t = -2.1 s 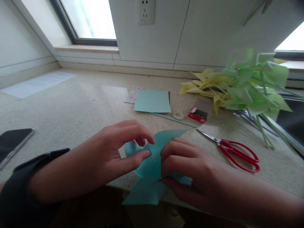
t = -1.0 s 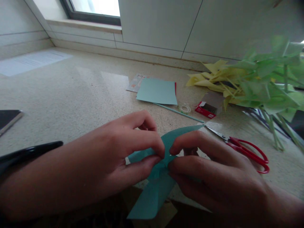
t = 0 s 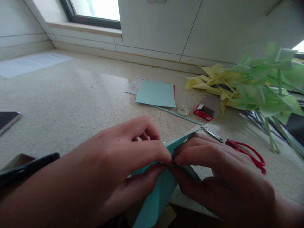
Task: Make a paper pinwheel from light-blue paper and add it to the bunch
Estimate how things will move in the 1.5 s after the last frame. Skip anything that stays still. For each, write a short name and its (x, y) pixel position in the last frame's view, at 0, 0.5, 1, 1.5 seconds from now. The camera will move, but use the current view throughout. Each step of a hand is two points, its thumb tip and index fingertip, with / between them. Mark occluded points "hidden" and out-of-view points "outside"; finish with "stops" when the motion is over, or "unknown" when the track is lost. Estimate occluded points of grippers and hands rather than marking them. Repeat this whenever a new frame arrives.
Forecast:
light-blue paper pinwheel: (166, 171) (167, 149) (161, 151) (161, 152)
left hand: (157, 172)/(172, 173) (162, 157)/(156, 119) (174, 164)/(174, 147) (169, 167)/(172, 149)
right hand: (177, 170)/(179, 171) (182, 148)/(187, 142) (176, 148)/(182, 142) (179, 150)/(182, 149)

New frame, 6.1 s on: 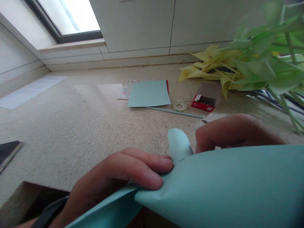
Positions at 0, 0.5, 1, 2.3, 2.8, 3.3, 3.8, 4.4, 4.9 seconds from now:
light-blue paper pinwheel: hidden (191, 188) (174, 204) (174, 182) (171, 157) (162, 146) (153, 137) (154, 135) (160, 133)

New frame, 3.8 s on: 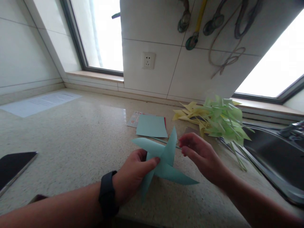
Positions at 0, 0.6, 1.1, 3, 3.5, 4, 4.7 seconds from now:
light-blue paper pinwheel: (161, 161) (161, 161) (165, 159) (182, 150) (175, 148) (172, 151) (177, 148)
left hand: (163, 158)/(163, 157) (165, 162)/(164, 158) (162, 158)/(165, 158) (154, 151)/(166, 153) (162, 161)/(164, 157) (163, 163)/(161, 160) (165, 169)/(162, 151)
right hand: (181, 148)/(178, 145) (161, 163)/(157, 159) (165, 164)/(165, 163) (180, 154)/(177, 148) (173, 148)/(173, 144) (169, 151)/(168, 147) (175, 149)/(173, 145)

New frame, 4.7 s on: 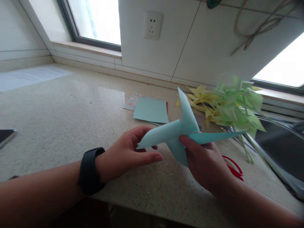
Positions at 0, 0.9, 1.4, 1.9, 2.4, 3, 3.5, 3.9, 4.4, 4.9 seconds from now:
light-blue paper pinwheel: (181, 134) (169, 168) (168, 183) (168, 185) (167, 184) (178, 165) (170, 154) (171, 151) (205, 116) (211, 109)
thin light-blue paper stick: (154, 124) (154, 124) (154, 124) (154, 124) (154, 124) (154, 124) (154, 124) (154, 124) (154, 124) (188, 137)
left hand: (164, 159)/(162, 137) (159, 166)/(167, 144) (157, 171)/(163, 179) (158, 174)/(165, 184) (155, 169)/(163, 179) (161, 163)/(165, 163) (175, 157)/(173, 152) (175, 157)/(174, 145) (158, 139)/(161, 132) (179, 134)/(182, 134)
right hand: (179, 135)/(177, 131) (177, 164)/(172, 162) (186, 180)/(173, 181) (186, 184)/(173, 187) (183, 179)/(171, 181) (171, 168)/(173, 165) (172, 158)/(166, 155) (173, 155)/(176, 158) (202, 120)/(209, 129) (210, 112)/(215, 120)

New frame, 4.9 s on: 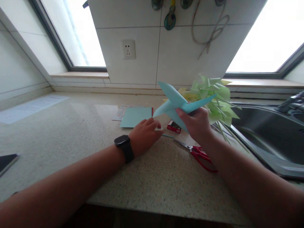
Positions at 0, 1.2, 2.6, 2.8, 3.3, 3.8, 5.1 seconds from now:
light-blue paper pinwheel: (178, 108) (173, 112) (171, 116) (171, 116) (171, 116) stops
thin light-blue paper stick: (165, 136) (142, 180) (137, 177) (137, 177) (137, 178) (129, 176) (126, 168)
small roll of tape: (160, 129) (176, 136) stops
left hand: (160, 135)/(164, 134) (138, 202)/(145, 197) (127, 160)/(138, 153) (126, 156)/(138, 151) (131, 171)/(142, 166) (132, 168)/(138, 168) (130, 156)/(132, 157)
right hand: (177, 110)/(183, 116) (173, 115)/(179, 120) (169, 119)/(177, 122) (169, 119)/(177, 123) stops

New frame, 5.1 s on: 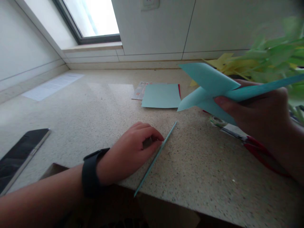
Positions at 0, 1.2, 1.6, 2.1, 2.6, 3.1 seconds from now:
light-blue paper pinwheel: (219, 95) (217, 97) (215, 97) (215, 98) stops
thin light-blue paper stick: (157, 156) (170, 142) (154, 143) (159, 147) (159, 148) (153, 141)
left hand: (160, 143)/(163, 143) (165, 141)/(167, 144) (172, 132)/(172, 126) (165, 125)/(167, 121) (164, 127)/(166, 123) (166, 129)/(166, 125)
right hand: (215, 99)/(227, 104) (215, 102)/(227, 108) (213, 102)/(226, 108) (212, 102)/(225, 109) (215, 102)/(226, 109) (212, 104)/(227, 110)

